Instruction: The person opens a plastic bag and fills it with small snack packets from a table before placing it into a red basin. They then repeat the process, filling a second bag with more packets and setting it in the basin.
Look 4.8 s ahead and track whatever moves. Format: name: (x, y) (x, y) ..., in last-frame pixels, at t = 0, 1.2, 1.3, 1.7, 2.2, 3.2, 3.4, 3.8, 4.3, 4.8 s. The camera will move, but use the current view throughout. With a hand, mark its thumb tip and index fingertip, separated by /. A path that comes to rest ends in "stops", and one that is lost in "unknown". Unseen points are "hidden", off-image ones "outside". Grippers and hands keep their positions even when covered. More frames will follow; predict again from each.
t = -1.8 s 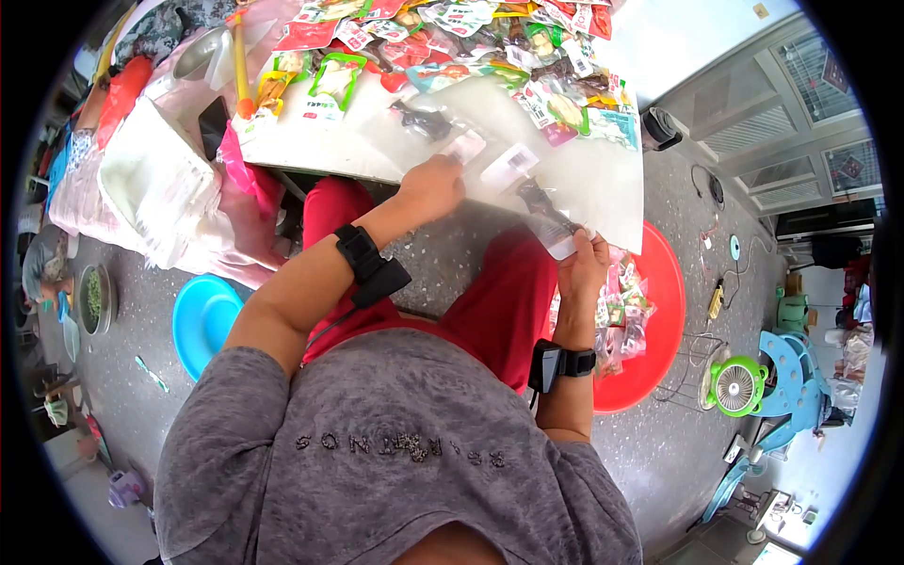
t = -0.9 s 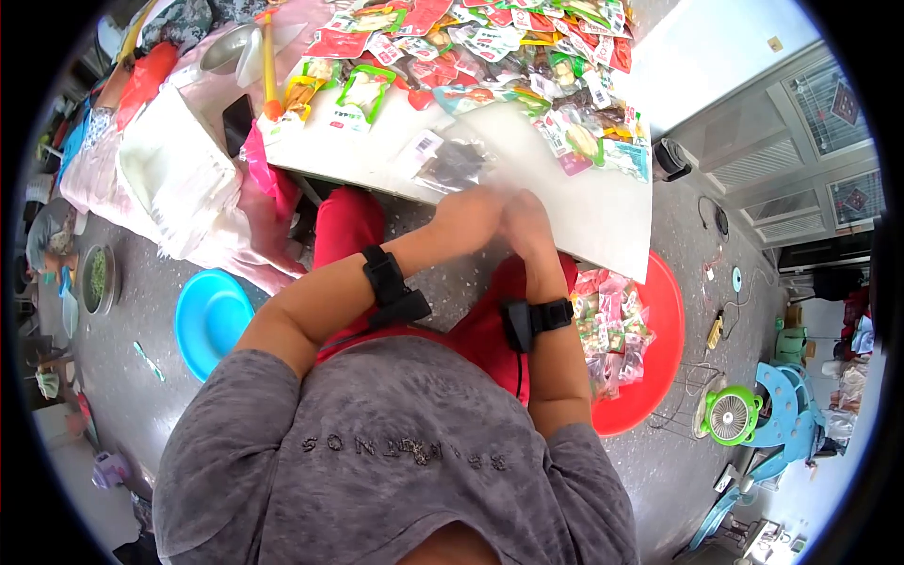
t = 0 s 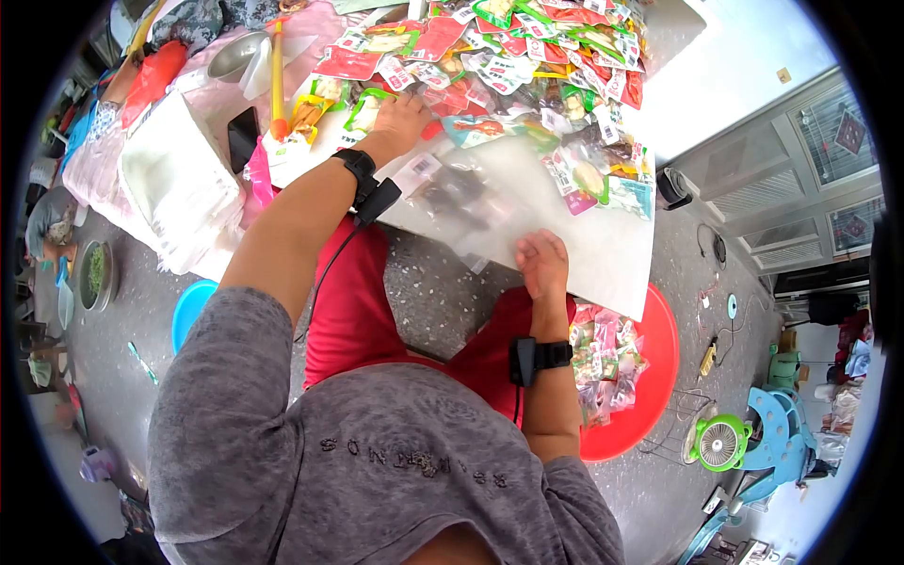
clear packet of dark snack: hidden hidden hidden hidden hidden (393, 80) (386, 85) (430, 128) (501, 220) (488, 298)
left hand: (416, 124)/(424, 113) (356, 118)/(351, 89) (361, 121)/(355, 90) (378, 120)/(372, 92) (386, 123)/(380, 108) (378, 86)/(380, 57) (376, 87)/(372, 63) (411, 154)/(414, 115) (499, 250)/(496, 210) (488, 254)/(496, 246)
right hand: (539, 236)/(540, 231) (540, 236)/(539, 230) (539, 236)/(539, 230) (539, 236)/(539, 230) (540, 236)/(540, 230) (540, 237)/(540, 231) (540, 237)/(539, 231) (531, 234)/(529, 225) (495, 265)/(498, 225) (506, 315)/(495, 284)

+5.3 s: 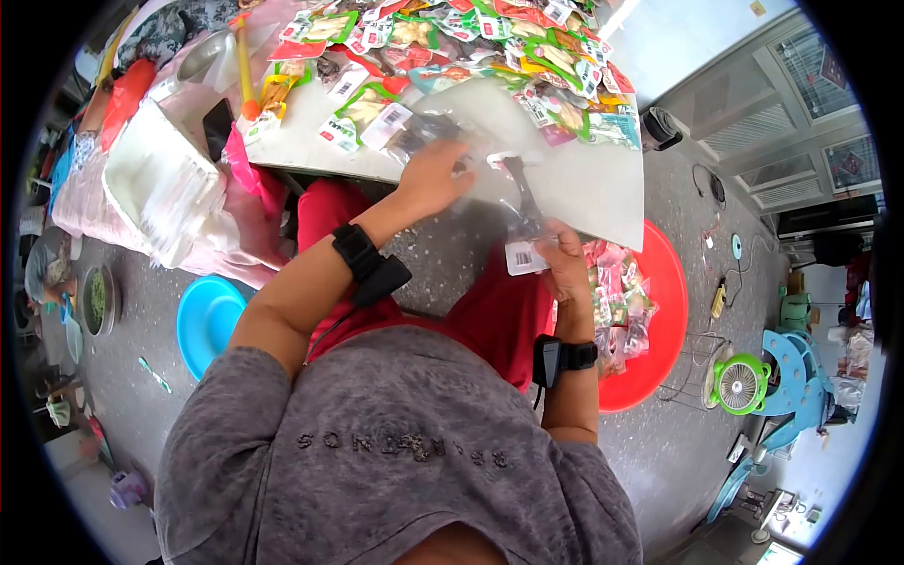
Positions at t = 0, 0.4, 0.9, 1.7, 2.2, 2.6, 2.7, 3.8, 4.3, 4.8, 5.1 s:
clear zip bag with dark snack packets: (421, 137) (426, 137) (429, 141) (443, 153) (441, 145) (463, 154) (457, 146) (645, 318) (599, 300) stops
clear packet of dark snack: (521, 209) (525, 213) (505, 215) (454, 160) hidden hidden hidden hidden hidden hidden hidden
left hand: (472, 178)/(463, 154) (466, 183)/(461, 175) (469, 181)/(465, 179) (468, 203)/(466, 198) (447, 219)/(465, 192) (435, 164)/(449, 145) (421, 116)/(425, 109) (436, 228)/(440, 225) (404, 236)/(406, 232) (385, 217)/(389, 211) (272, 156)/(273, 150)
right hand: (541, 241)/(542, 219) (547, 239)/(547, 220) (531, 229)/(528, 207) (497, 199)/(496, 185) (487, 193)/(492, 182) (524, 186)/(527, 176) (538, 181)/(547, 166) (661, 327)/(658, 328) (624, 366)/(623, 368) (601, 314)/(599, 313) (578, 263)/(578, 262)

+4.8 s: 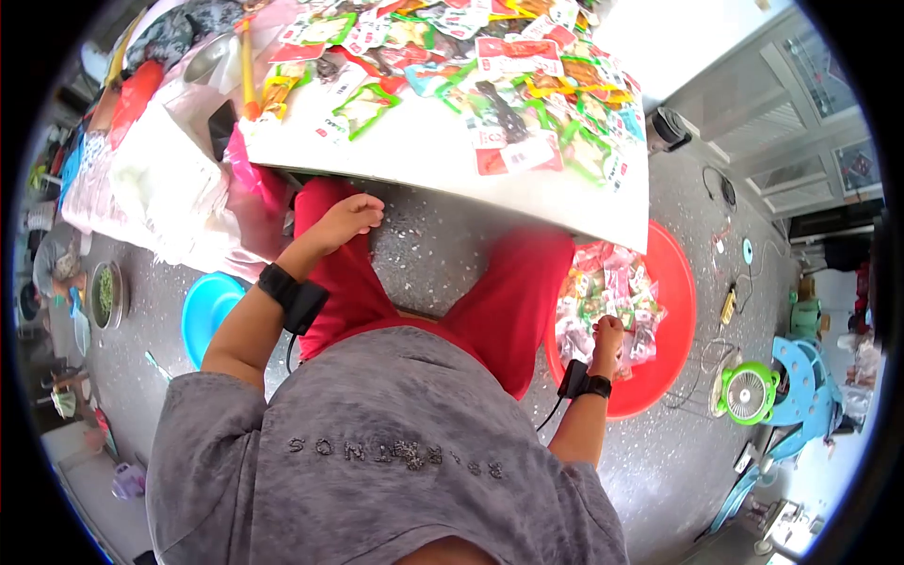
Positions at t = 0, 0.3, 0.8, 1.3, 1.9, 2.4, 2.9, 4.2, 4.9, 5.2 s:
clear zip bag for green snack packets: hidden hidden hidden (174, 145) (367, 181) (369, 205) (374, 216) (393, 223) (405, 144) (417, 146)
green and white snack packet: (359, 112) (359, 112) (359, 112) (359, 112) (359, 112) (359, 112) (359, 112) (365, 111) (339, 113) (348, 96)
left hand: (378, 215)/(383, 209) (268, 155)/(270, 149) (167, 188)/(163, 186) (175, 161)/(177, 161) (398, 235)/(393, 234) (404, 232)/(403, 239) (411, 237)/(407, 240) (357, 135)/(350, 117) (320, 122)/(315, 103) (312, 102)/(312, 93)
right hand: (604, 318)/(602, 317) (578, 264)/(578, 262) (563, 248)/(564, 247) (546, 231)/(547, 227) (411, 212)/(410, 209) (410, 222)/(411, 218) (419, 219)/(418, 227) (444, 199)/(430, 201) (448, 149)/(448, 146) (431, 132)/(430, 138)

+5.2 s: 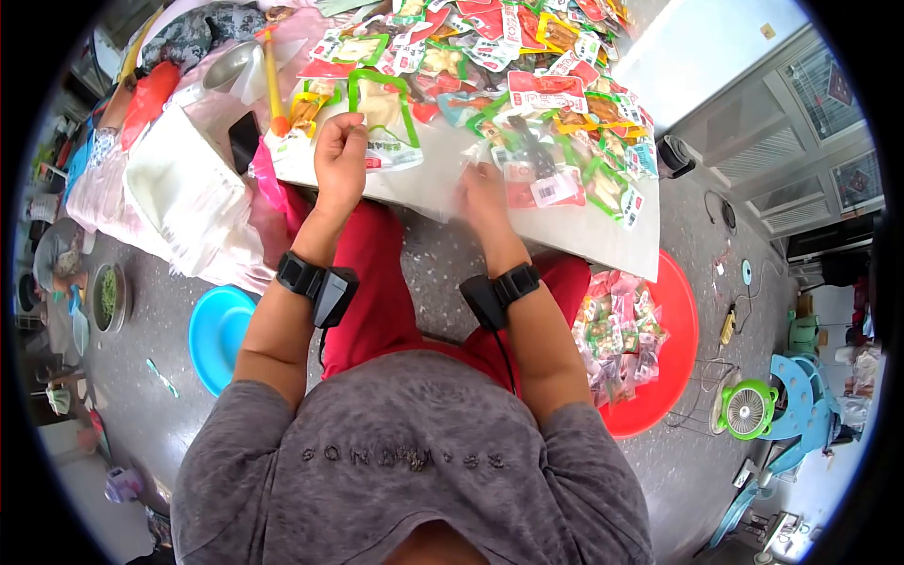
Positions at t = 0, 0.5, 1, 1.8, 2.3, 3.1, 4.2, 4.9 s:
clear zip bag for green snack packets: (452, 177) (443, 180) (427, 169) (422, 168) (420, 172) (411, 171) (421, 163) (419, 162)
green and white snack packet: (383, 120) (441, 161) (507, 172) (491, 231) (506, 233) (491, 215) (415, 159) (415, 162)
left hand: (361, 128)/(361, 118) (430, 166)/(430, 161) (451, 187)/(442, 173) (448, 197)/(445, 192) stops
right hand: (468, 164)/(465, 169) (473, 187)/(469, 192) (512, 194)/(515, 177) (513, 240)/(507, 219) (532, 243)/(524, 222) (513, 219)/(502, 195) (480, 187)/(477, 179) (632, 198)/(646, 204)

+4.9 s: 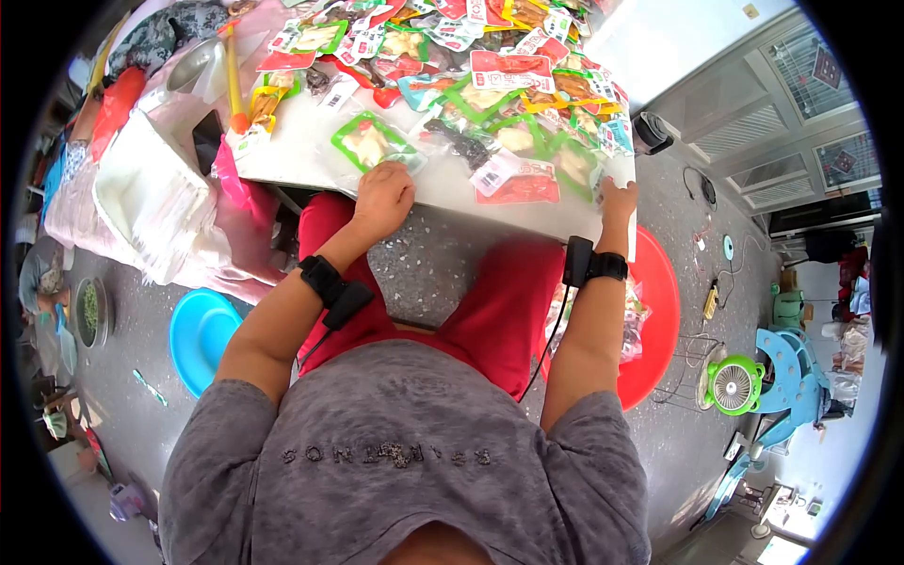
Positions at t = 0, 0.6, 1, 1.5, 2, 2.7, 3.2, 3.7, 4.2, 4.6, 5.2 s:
green and white snack packet: (579, 168) (598, 185) (467, 194) (464, 203) (454, 221) (368, 165) (357, 159) (355, 148) stops
green and white snack packet: (517, 137) (517, 137) (517, 137) (517, 137) (517, 137) (517, 137) (517, 137) (517, 137) (514, 140) (544, 132) (467, 176)
left hand: (409, 189)/(407, 186) (442, 212)/(442, 175) (456, 221)/(458, 196) (421, 218)/(414, 194) (400, 199)/(397, 193) (414, 206)/(407, 200) (405, 225)/(403, 181) (402, 191)/(400, 160) (410, 205)/(403, 163) (409, 198)/(399, 166) (398, 176)/(394, 176)
right hand: (606, 177)/(621, 182) (617, 176)/(616, 167) (510, 197)/(505, 191) (500, 222)/(497, 220) (486, 231)/(479, 224) (419, 185)/(414, 182) (410, 178)/(405, 178) (542, 146)/(550, 142) (532, 142)/(539, 138) (582, 149)/(587, 146) (509, 186)/(515, 186)

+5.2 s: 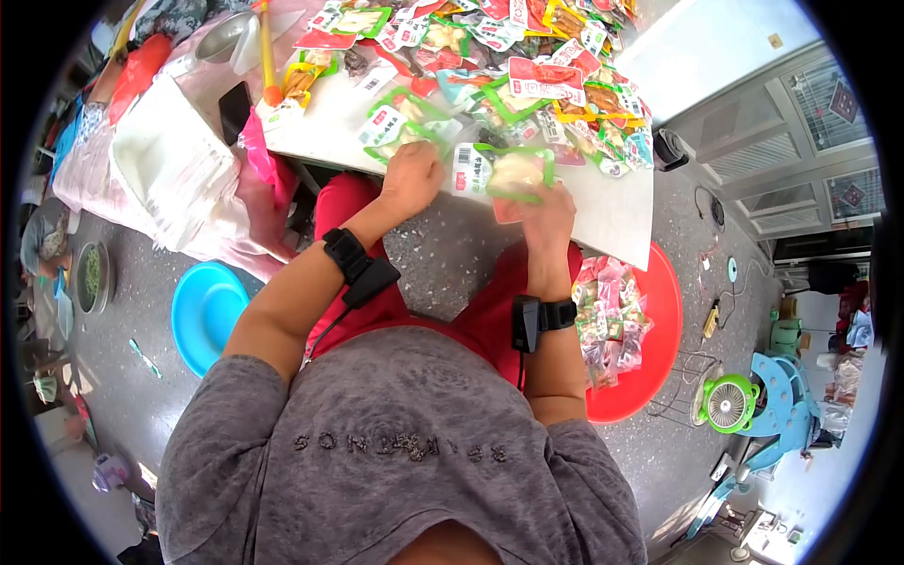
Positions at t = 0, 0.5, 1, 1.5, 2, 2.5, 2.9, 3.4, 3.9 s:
clear zip bag for green snack packets: (407, 127) (405, 130) (408, 137) (407, 132) (408, 128) (418, 139) (423, 143) (416, 133) (461, 122)
green and white snack packet: (503, 171) (495, 176) (482, 186) (503, 187) (492, 183) (459, 167) (444, 158) (416, 127) hidden
left hand: (434, 164)/(431, 164) (440, 168)/(438, 154) (476, 174)/(485, 166) (461, 181)/(459, 162) (435, 161)/(433, 158) (446, 172)/(443, 169) (441, 183)/(438, 179) (440, 199)/(448, 175) (412, 122)/(414, 115)
right hand: (540, 185)/(546, 186) (532, 180)/(536, 180) (504, 216)/(501, 193) (518, 204)/(519, 185) (512, 197)/(509, 174) (477, 182)/(473, 162) (475, 185)/(471, 176) (472, 172)/(475, 161) (507, 165)/(517, 151)

